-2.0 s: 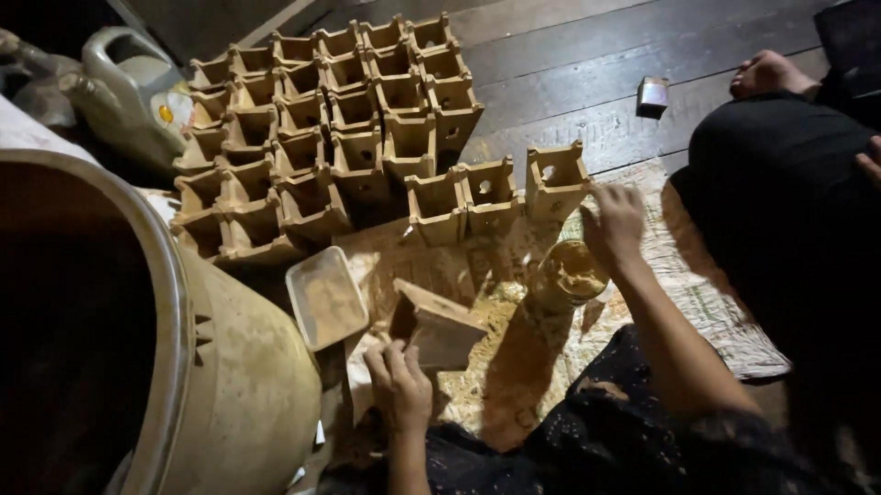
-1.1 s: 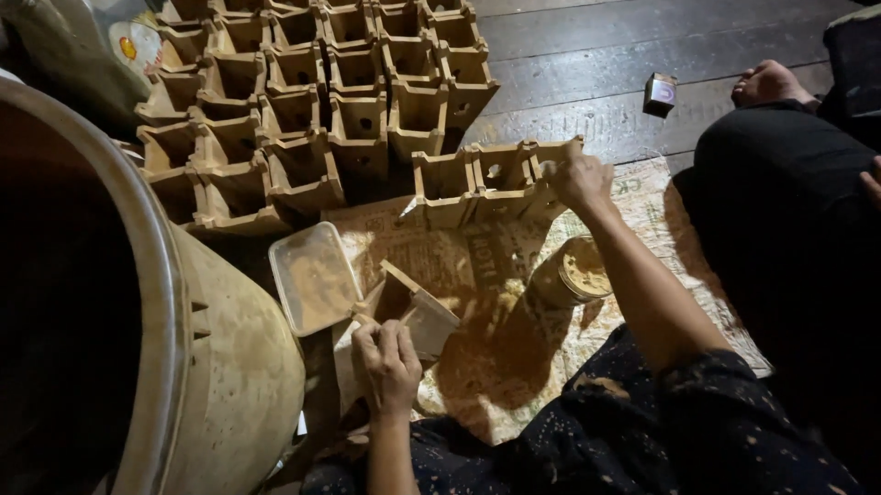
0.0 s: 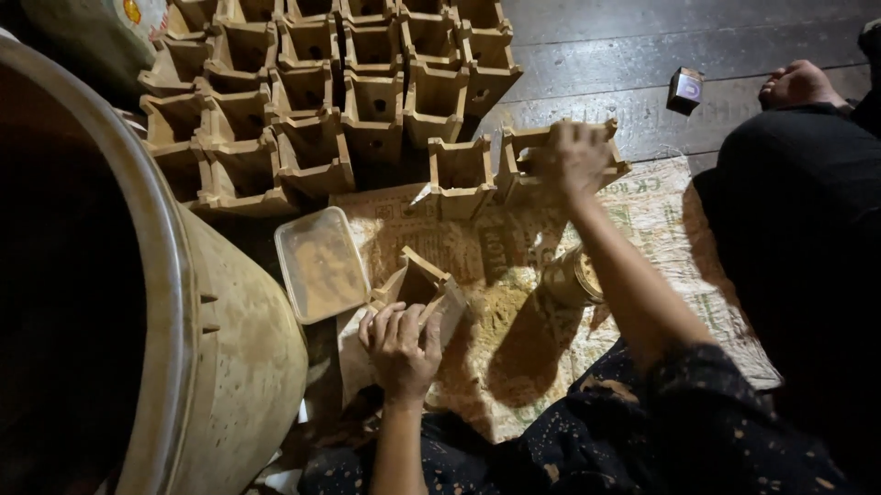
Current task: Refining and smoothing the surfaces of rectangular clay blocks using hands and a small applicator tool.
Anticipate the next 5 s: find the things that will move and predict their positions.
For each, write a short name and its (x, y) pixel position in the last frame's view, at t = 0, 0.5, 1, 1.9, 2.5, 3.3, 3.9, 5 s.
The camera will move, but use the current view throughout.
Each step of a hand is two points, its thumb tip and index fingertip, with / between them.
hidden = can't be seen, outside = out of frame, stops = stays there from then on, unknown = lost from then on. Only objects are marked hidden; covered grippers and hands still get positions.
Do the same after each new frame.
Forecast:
hollow rectangular clay block: (420, 298) (424, 299) (422, 303) (466, 319) (453, 317) (462, 320) stops
hollow rectangular clay block: (530, 166) (548, 168) stops
hollow rectangular clay block: (461, 176) (473, 172) (488, 169) stops
left hand: (439, 311)/(423, 307) (442, 316)/(427, 309) (426, 317)/(413, 311) (451, 307)/(433, 297) (433, 322)/(423, 341) (448, 333)/(436, 314) (444, 339)/(433, 322) (448, 335)/(437, 321)
right hand: (563, 151)/(565, 131) (494, 179)/(480, 174) (501, 214)/(489, 196) (510, 331)/(510, 290) (595, 267)/(597, 263) (541, 307)/(536, 301) (513, 310)/(519, 291) (510, 311)/(510, 296)

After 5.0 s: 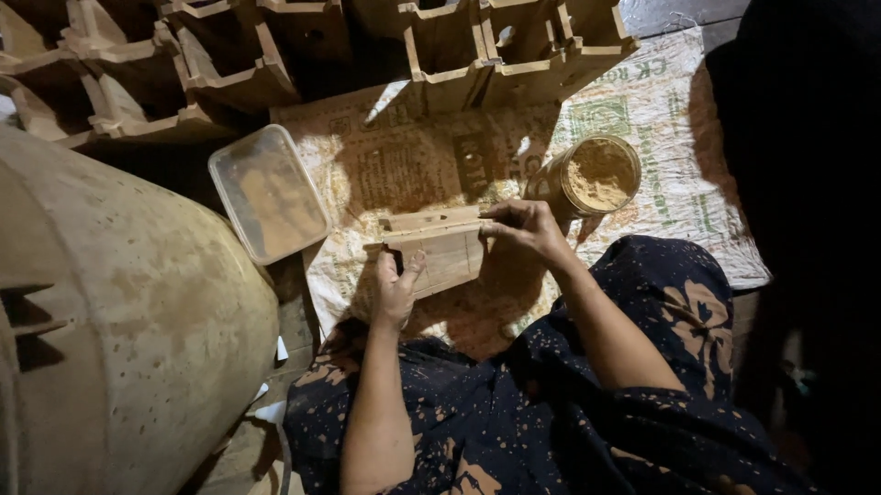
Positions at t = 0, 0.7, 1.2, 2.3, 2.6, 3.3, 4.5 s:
left hand: (418, 262)/(406, 247) (416, 264)/(404, 252) (415, 261)/(402, 247) (435, 266)/(411, 242) (433, 268)/(411, 247) (431, 269)/(412, 247) (439, 264)/(420, 248)
right hand: (482, 233)/(482, 216) (482, 218)/(484, 204) (471, 218)/(475, 181) (488, 232)/(492, 226) (472, 231)/(479, 211) (467, 224)/(476, 199) (456, 225)/(475, 197)

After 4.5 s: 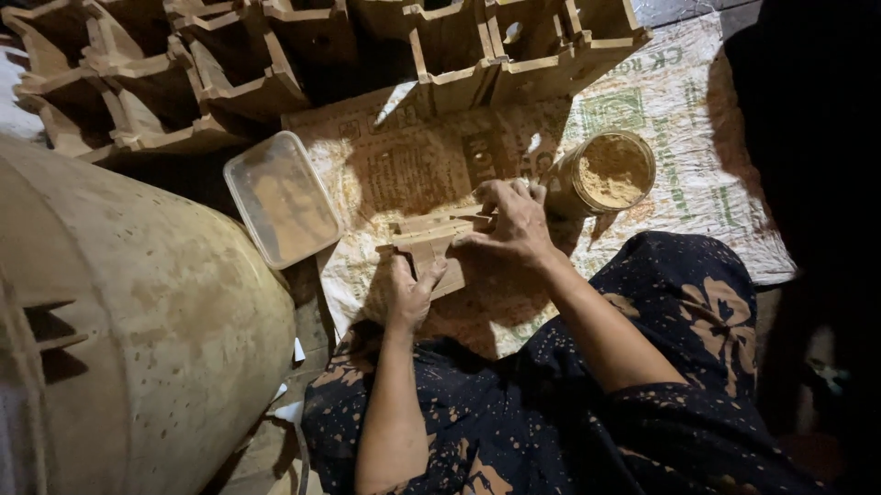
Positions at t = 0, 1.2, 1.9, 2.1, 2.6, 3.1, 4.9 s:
hollow rectangular clay block: (440, 249) (455, 244) (454, 247) (456, 245) (459, 244) (460, 244) (458, 237)
left hand: (446, 263)/(427, 248) (431, 249)/(427, 246) (421, 253)/(446, 276) (421, 251)/(443, 261) (426, 260)/(438, 269) (430, 267)/(425, 257) (430, 258)/(426, 248)
right hand: (461, 223)/(479, 194) (481, 231)/(483, 228) (438, 266)/(443, 231) (436, 268)/(439, 238) (440, 266)/(441, 233) (434, 273)/(430, 244) (427, 254)/(420, 242)

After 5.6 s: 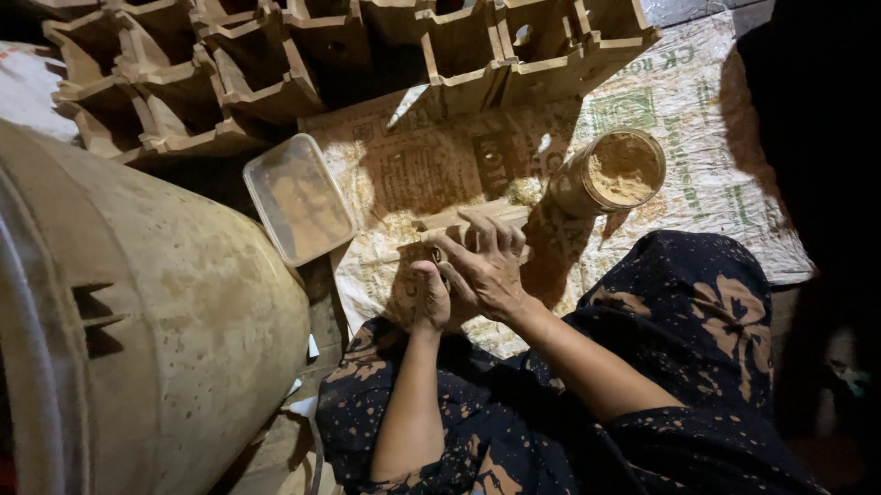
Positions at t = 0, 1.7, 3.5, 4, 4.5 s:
left hand: (433, 258)/(454, 247) (408, 264)/(399, 249) (414, 268)/(402, 258) (426, 265)/(434, 247) (421, 267)/(423, 247)
right hand: (436, 264)/(430, 240) (445, 271)/(436, 244) (453, 257)/(456, 237) (441, 260)/(434, 238) (440, 263)/(440, 245)

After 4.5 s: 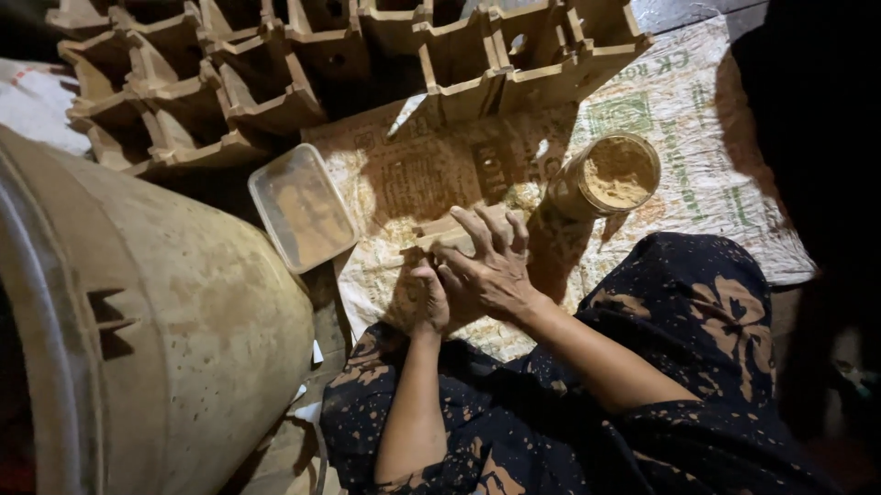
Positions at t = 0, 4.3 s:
left hand: (424, 269)/(425, 249) (410, 274)/(406, 255)
right hand: (439, 265)/(439, 247) (504, 224)/(508, 222)

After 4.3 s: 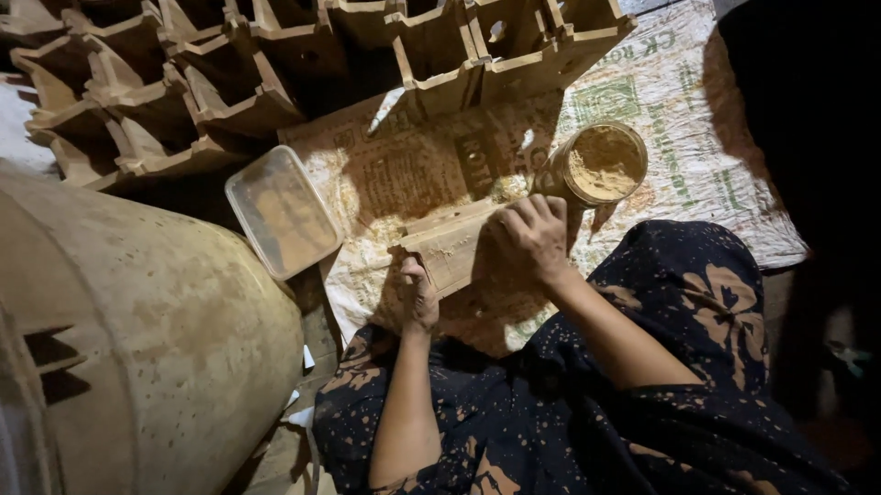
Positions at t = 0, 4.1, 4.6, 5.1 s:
left hand: (403, 274)/(398, 254) (406, 266)/(406, 265) (403, 273)/(406, 259) (409, 260)/(396, 274)
right hand: (493, 220)/(498, 217) (486, 229)/(483, 230) (492, 245)/(479, 233) (490, 238)/(477, 223)

